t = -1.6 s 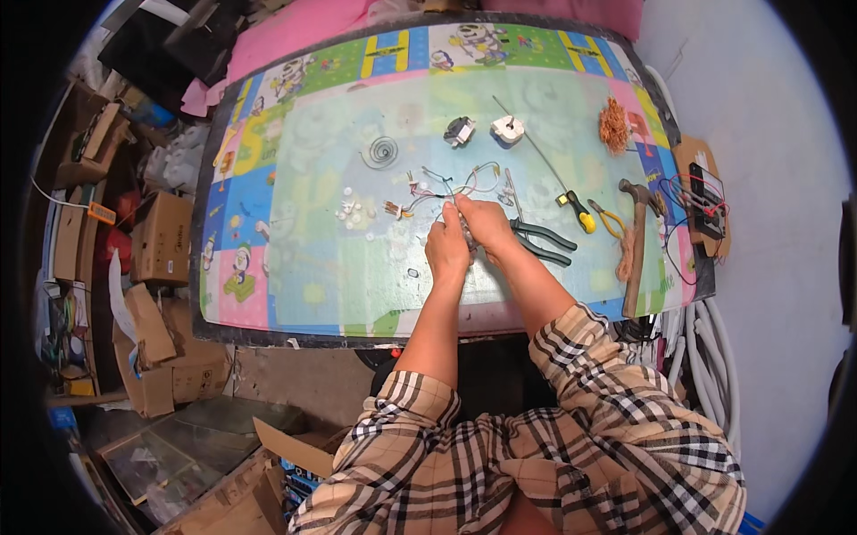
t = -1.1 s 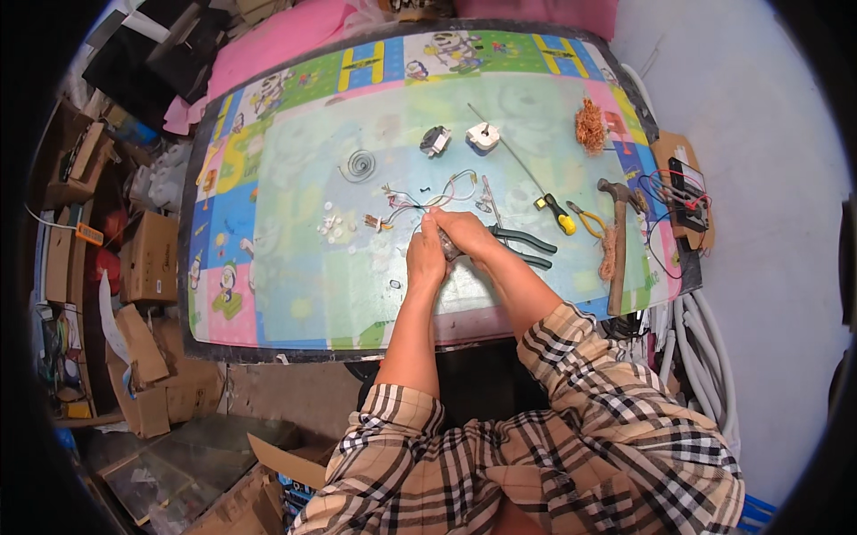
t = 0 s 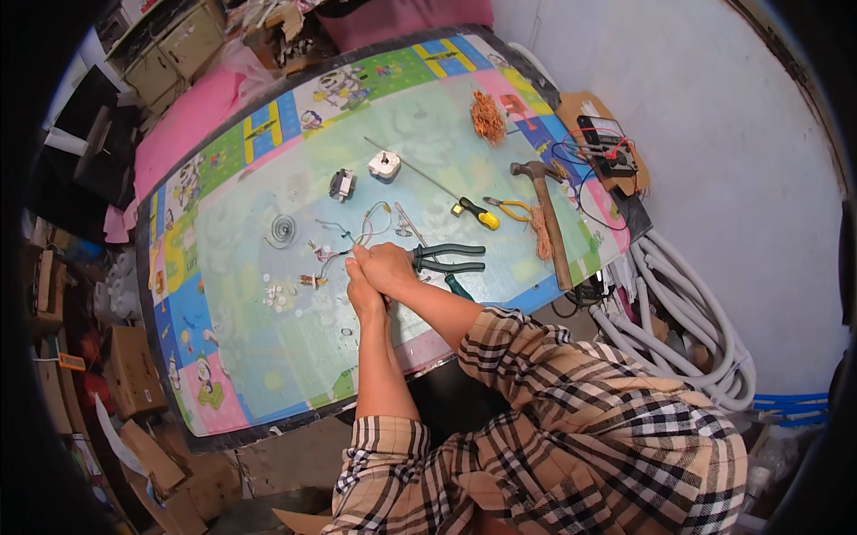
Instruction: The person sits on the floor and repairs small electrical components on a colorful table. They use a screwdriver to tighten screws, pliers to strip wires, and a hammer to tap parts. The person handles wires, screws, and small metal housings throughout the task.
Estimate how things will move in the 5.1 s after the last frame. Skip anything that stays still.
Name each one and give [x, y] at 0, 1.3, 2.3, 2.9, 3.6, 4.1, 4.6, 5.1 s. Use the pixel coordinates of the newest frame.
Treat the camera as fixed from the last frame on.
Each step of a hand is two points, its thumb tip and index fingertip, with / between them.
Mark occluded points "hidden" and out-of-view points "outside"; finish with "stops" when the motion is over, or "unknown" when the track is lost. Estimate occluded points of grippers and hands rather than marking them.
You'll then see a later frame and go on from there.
left hand: [344, 258]/[380, 270] [332, 276]/[355, 258] [310, 266]/[339, 256] [306, 268]/[324, 243] [333, 259]/[334, 263] [365, 268]/[349, 264] [373, 275]/[357, 263] [369, 270]/[328, 258]
right hand: [355, 247]/[367, 266] [356, 288]/[347, 250] [350, 271]/[357, 248] [347, 275]/[356, 250] [352, 257]/[340, 241] [356, 256]/[340, 252] [353, 260]/[338, 255] [360, 257]/[341, 247]

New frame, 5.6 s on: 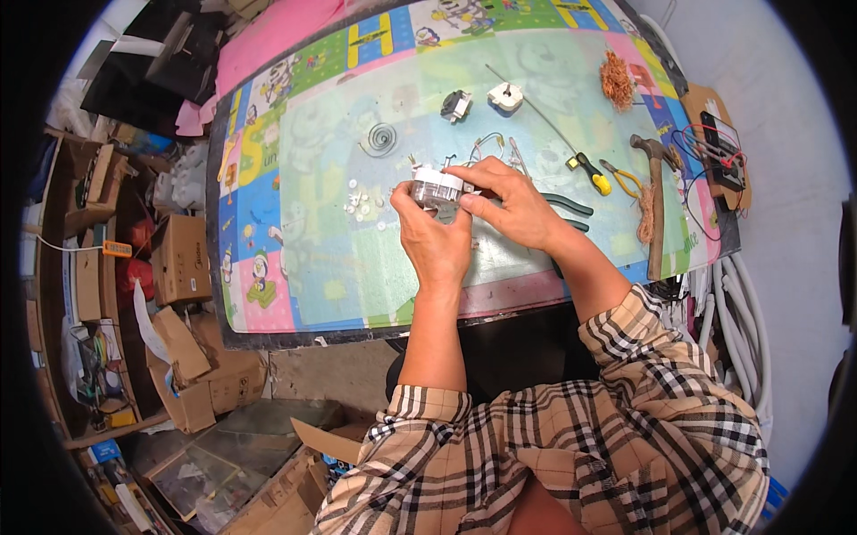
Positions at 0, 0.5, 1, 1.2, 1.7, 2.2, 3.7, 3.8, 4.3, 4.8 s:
clear and white plastic timer mechanism with wires: [437, 189] [448, 176] [435, 194] [398, 199] [390, 245] [408, 274] [420, 277] stops
long green-handled screwdriver: hidden hidden [533, 185] [533, 185] [537, 199] [533, 211] [499, 330] stops
left hand: [465, 197]/[417, 185] [461, 203]/[418, 172] [409, 188]/[433, 183] [385, 193]/[394, 192] [385, 231]/[381, 248] [408, 260]/[405, 266] [419, 276]/[410, 270] [418, 276]/[411, 270] [419, 276]/[406, 271] [428, 273]/[402, 272]
right hand: [468, 203]/[452, 171] [469, 197]/[464, 157] [454, 219]/[456, 185] [502, 186]/[500, 167] [544, 243]/[560, 223] [534, 257]/[557, 236] [537, 348]/[540, 332] [536, 348]/[539, 332] [537, 346]/[541, 333] [534, 339]/[543, 329]

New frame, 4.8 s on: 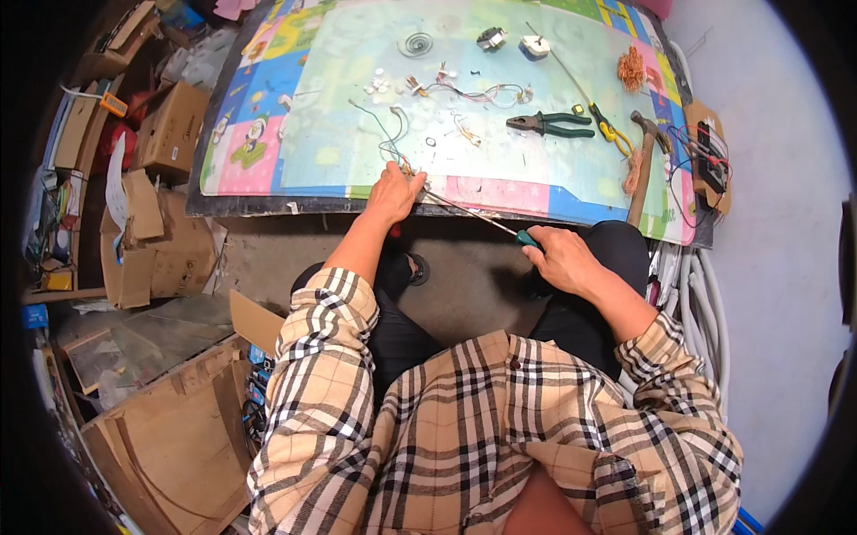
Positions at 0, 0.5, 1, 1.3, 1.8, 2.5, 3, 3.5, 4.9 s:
clear and white plastic timer mechanism with wires: [414, 186] [411, 191] [412, 190] [413, 191] [412, 193] [385, 178] [378, 187] stops
long green-handled screwdriver: [498, 225] [496, 227] [496, 229] [497, 226] [492, 236] [484, 210] stops
left hand: [424, 176]/[395, 174] [421, 180]/[393, 179] [420, 179]/[392, 178] [419, 175]/[390, 177] [417, 174]/[391, 180] [375, 150]/[393, 178] [367, 161]/[382, 183] stops
right hand: [527, 250]/[536, 245] [519, 245]/[527, 257] [519, 241]/[521, 255] [520, 250]/[530, 243] [513, 249]/[516, 268] [514, 240]/[520, 234] [514, 243]/[518, 246] [509, 242]/[514, 242] [515, 237]/[515, 237]

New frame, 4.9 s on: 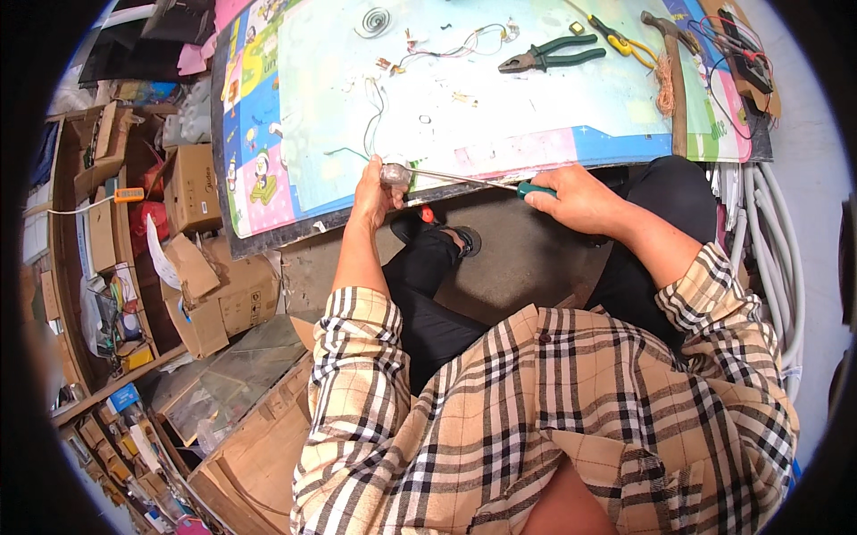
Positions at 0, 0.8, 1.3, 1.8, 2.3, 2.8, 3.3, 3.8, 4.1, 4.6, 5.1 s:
clear and white plastic timer mechanism with wires: [396, 175] [402, 173] [399, 172] [403, 174] [406, 171] [425, 160] [429, 167] [423, 166] [425, 167] stops
long green-handled screwdriver: [495, 185] [495, 206] [494, 200] [497, 221] [496, 209] [518, 212] [533, 188] stops
left hand: [372, 154]/[398, 169] [384, 152]/[392, 166] [382, 149]/[397, 166] [385, 147]/[393, 163] [394, 144]/[397, 163] [445, 163]/[409, 153] [432, 184]/[419, 150] [439, 169]/[403, 151] [441, 175]/[409, 167] [444, 180]/[415, 169] [442, 182]/[414, 160]
right hand: [532, 199]/[538, 195] [517, 222]/[535, 232] [515, 223]/[536, 223] [507, 222]/[528, 251] [517, 225]/[534, 237] [539, 226]/[558, 227] [569, 206]/[584, 210] [563, 202]/[580, 209] [563, 201]/[583, 211] [566, 211]/[582, 200] [573, 207]/[587, 197]

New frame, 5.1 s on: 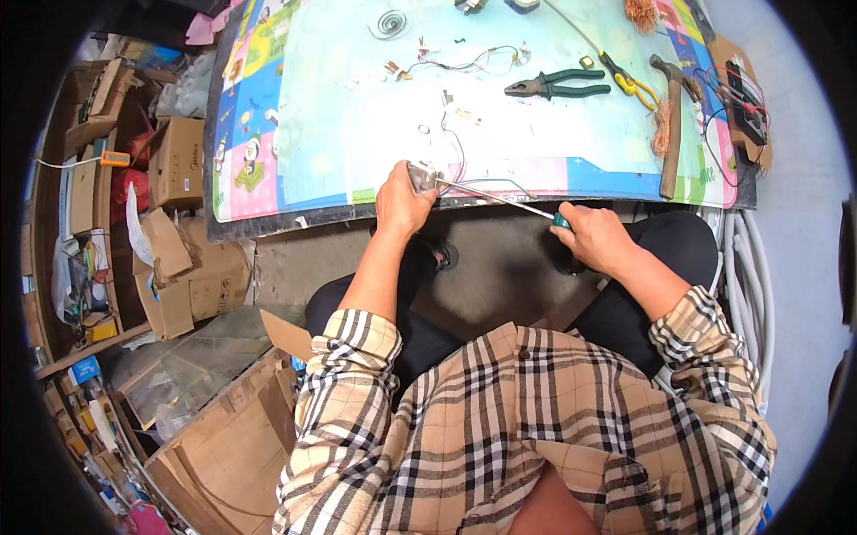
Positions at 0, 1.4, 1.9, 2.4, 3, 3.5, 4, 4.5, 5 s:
clear and white plastic timer mechanism with wires: [423, 178] [429, 193] [429, 189] [431, 189] [431, 192] [432, 193] [434, 197] [398, 169] [420, 158]
long green-handled screwdriver: [525, 207] [531, 200] [530, 192] [536, 186] [533, 196] [541, 178] [542, 173] [514, 123] [455, 97]
left hand: [432, 191]/[407, 166] [424, 205]/[420, 172] [427, 206]/[418, 166] [425, 205]/[418, 168] [426, 207]/[420, 170] [430, 208]/[422, 172] [432, 211]/[420, 173] [397, 153]/[395, 155] [395, 126]/[417, 133]
right hand: [558, 229]/[572, 221] [559, 211]/[581, 220] [564, 205]/[576, 188] [566, 203]/[584, 218] [560, 206]/[579, 224] [565, 185]/[589, 197] [567, 180]/[594, 189] [544, 156]/[558, 165] [487, 155]/[506, 150]

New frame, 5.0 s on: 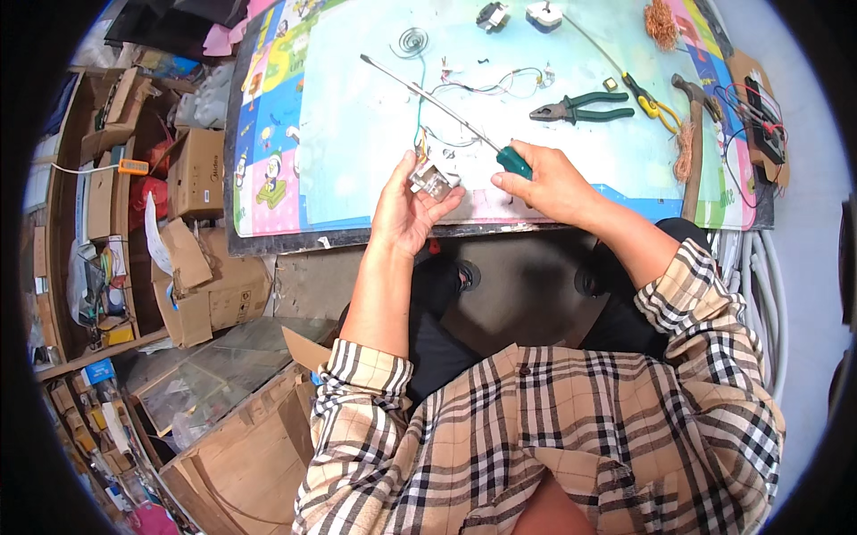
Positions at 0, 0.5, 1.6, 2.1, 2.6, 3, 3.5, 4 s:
clear and white plastic timer mechanism with wires: [434, 182] [453, 155] [446, 134] [426, 132] [421, 131] [411, 131] [398, 124] [382, 133]
long green-handled screwdriver: [466, 124] [474, 103] [511, 56] [490, 81] [484, 96] [481, 103] [475, 108] [471, 122]
left hand: [409, 152]/[431, 157] [426, 129]/[450, 135] [450, 132]/[456, 123] [398, 120]/[437, 127] [387, 119]/[435, 127] [378, 122]/[434, 131] [416, 121]/[391, 123] [412, 132]/[366, 125]
right hand: [497, 181]/[515, 175] [501, 163]/[521, 157] [520, 121]/[537, 127] [516, 140]/[538, 142] [513, 149]/[535, 148] [513, 156]/[536, 156] [515, 161]/[539, 154] [515, 168]/[537, 160]

